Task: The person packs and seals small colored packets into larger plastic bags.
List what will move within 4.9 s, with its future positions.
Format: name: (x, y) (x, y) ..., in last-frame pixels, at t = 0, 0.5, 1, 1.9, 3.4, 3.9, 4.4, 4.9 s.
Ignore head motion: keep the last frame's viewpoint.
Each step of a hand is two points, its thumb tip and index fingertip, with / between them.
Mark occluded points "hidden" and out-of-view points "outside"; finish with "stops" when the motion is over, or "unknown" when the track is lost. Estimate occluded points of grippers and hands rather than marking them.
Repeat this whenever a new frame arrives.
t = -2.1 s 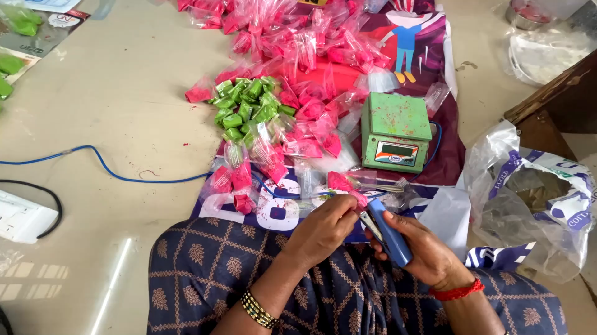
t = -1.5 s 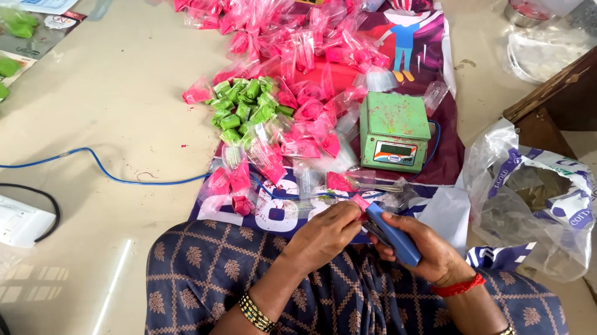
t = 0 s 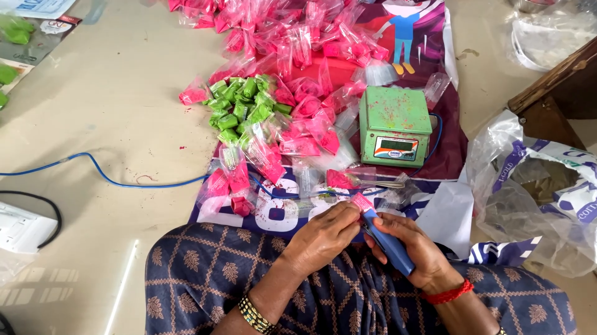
blue stapler: (388, 242) (393, 229) (348, 224) (352, 229) (361, 235) stops
small folded pink powder packet: (360, 202) (340, 198) (329, 204) (207, 151) (210, 163) stops
clear pouch of pink powder: (238, 176) (238, 176) (238, 176) (238, 176) (312, 192) (330, 211) (336, 202) (335, 198)
left hand: (348, 235)/(352, 227) (330, 202)/(327, 199) (320, 201)/(322, 196) (190, 148)/(192, 147) (309, 187)/(313, 183) (327, 206)/(326, 204) (329, 186)/(324, 186) (319, 184)/(318, 177)
right hand: (379, 221)/(366, 225) (383, 216)/(371, 218) (345, 236)/(351, 216) (351, 240)/(358, 222) (354, 217)/(361, 202) (336, 220)/(335, 205) (343, 199)/(342, 192) (344, 203)/(346, 199)

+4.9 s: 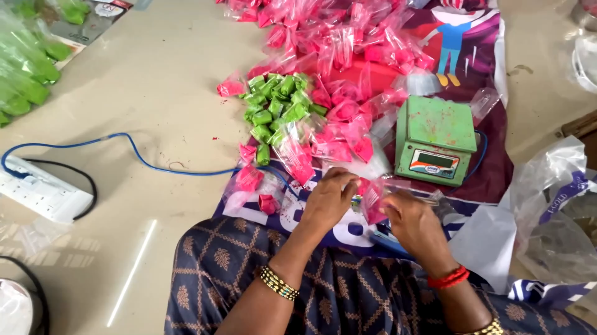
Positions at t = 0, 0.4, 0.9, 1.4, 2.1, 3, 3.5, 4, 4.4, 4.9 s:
clear pouch of pink powder: (372, 201) (370, 201) (366, 202) (361, 204) (388, 188) (392, 203) (390, 210) (397, 209) (375, 176) (382, 182)
left hand: (357, 184)/(356, 178) (354, 184)/(352, 178) (352, 183)/(349, 180) (347, 183)/(347, 180) (358, 183)/(369, 181) (376, 206)/(377, 202) (376, 215)/(378, 213) (389, 230)/(395, 200) (374, 194)/(377, 180) (375, 196)/(378, 188)
right hand: (381, 208)/(383, 204) (384, 206)/(385, 200) (379, 206)/(382, 201) (372, 210)/(374, 207) (413, 189)/(407, 182) (407, 210)/(401, 201) (408, 210)/(398, 203) (409, 204)/(401, 196) (410, 191)/(405, 182) (397, 199)/(390, 191)

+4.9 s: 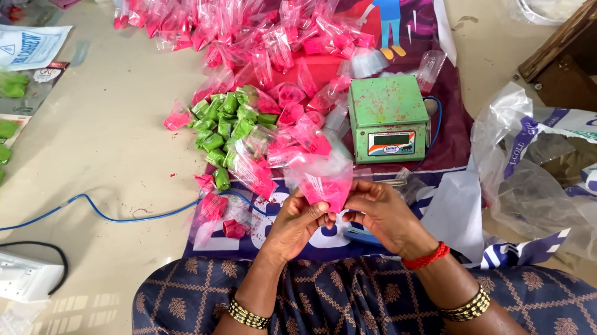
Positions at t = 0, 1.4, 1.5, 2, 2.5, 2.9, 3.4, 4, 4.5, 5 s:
clear pouch of pink powder: (326, 187) (315, 204) (319, 196) (326, 182) (341, 196) (342, 197) (350, 206) (347, 208) (342, 208) (342, 211)
left hand: (323, 203)/(325, 193) (311, 191)/(306, 190) (304, 181)/(293, 161) (330, 200)/(323, 175) (342, 213)/(325, 200) (337, 206)/(331, 197) (343, 208)/(341, 202) (340, 205)/(337, 200) stops
right hand: (345, 201)/(338, 194) (335, 210)/(331, 208) (341, 205)/(338, 203) (348, 196)/(343, 190) (350, 195)/(356, 180) (346, 197)/(343, 187) (345, 198)/(343, 191) (348, 200)/(341, 193) (346, 206)/(343, 191) (343, 204)/(337, 186)

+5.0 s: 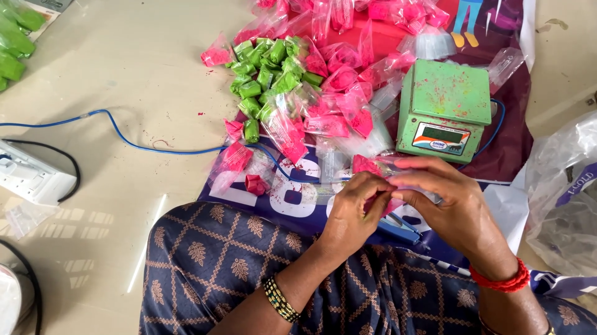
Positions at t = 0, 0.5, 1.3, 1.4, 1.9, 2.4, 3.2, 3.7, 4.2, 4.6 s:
clear pouch of pink powder: (393, 200) (396, 201) (401, 207) (391, 191) (395, 191) (393, 204) (391, 201) (396, 209) (363, 169) (355, 168)
left hand: (387, 195)/(388, 189) (387, 203)/(390, 188) (387, 201)/(393, 198) (379, 190)/(382, 191) (375, 193)/(373, 189) (389, 196)/(389, 185) (388, 194)/(391, 185) (397, 203)/(397, 188) (355, 167)/(359, 168) (348, 159)/(352, 159)
right hand: (399, 194)/(398, 173) (424, 194)/(415, 186) (420, 195)/(410, 188) (418, 192)/(410, 184) (415, 186)/(416, 179) (411, 193)/(406, 187) (404, 192)/(402, 183) (409, 194)/(406, 185) (409, 174)/(411, 161) (361, 189)/(369, 173)

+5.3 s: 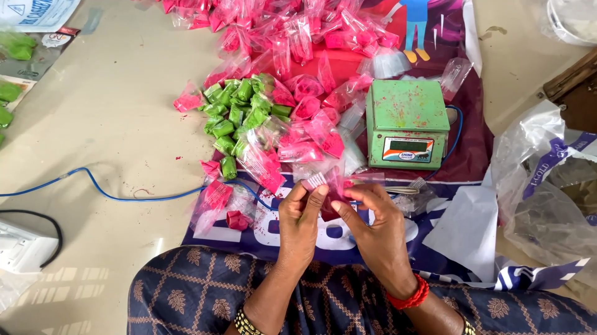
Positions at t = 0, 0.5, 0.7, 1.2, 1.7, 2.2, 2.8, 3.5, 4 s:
clear pouch of pink powder: (328, 195) (331, 196) (332, 197) (338, 203) (335, 204) (333, 206) (340, 210) (345, 214) (348, 215)
left hand: (323, 188)/(326, 195) (326, 187)/(330, 190) (327, 188)/(330, 191) (335, 194)/(338, 195) (328, 191)/(332, 186) (321, 187)/(328, 181) (333, 193)/(334, 192) (339, 196)/(342, 190) (344, 199)/(344, 191)
right hand: (335, 205)/(342, 191) (344, 202)/(346, 191) (341, 201)/(344, 186) (357, 195)/(363, 177) (343, 206)/(344, 197) (349, 202)/(344, 191) (354, 193)/(352, 186) (357, 194)/(359, 184) (356, 194)/(362, 184)

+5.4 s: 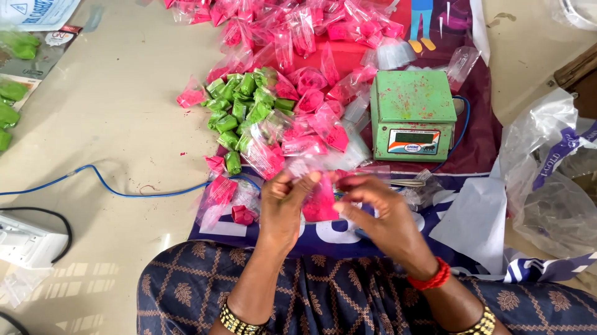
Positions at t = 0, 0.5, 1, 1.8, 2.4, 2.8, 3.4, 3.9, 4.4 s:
clear pouch of pink powder: (319, 197) (348, 214) (330, 213) (339, 207) (357, 208) (359, 208) (360, 218) (359, 233) outside
left hand: (314, 175)/(316, 167) (353, 209)/(359, 203) (297, 169)/(295, 158) (341, 213)/(338, 171) (362, 219)/(367, 199) (359, 210)/(353, 188) (361, 208)/(354, 192) (358, 215)/(369, 209) (357, 291)/(389, 276)
right hand: (337, 211)/(340, 202) (343, 201)/(344, 195) (334, 209)/(333, 203) (355, 194)/(351, 189) (368, 182)/(372, 171) (371, 183)/(371, 174) (368, 190)/(366, 184) (370, 202)/(359, 199) outside

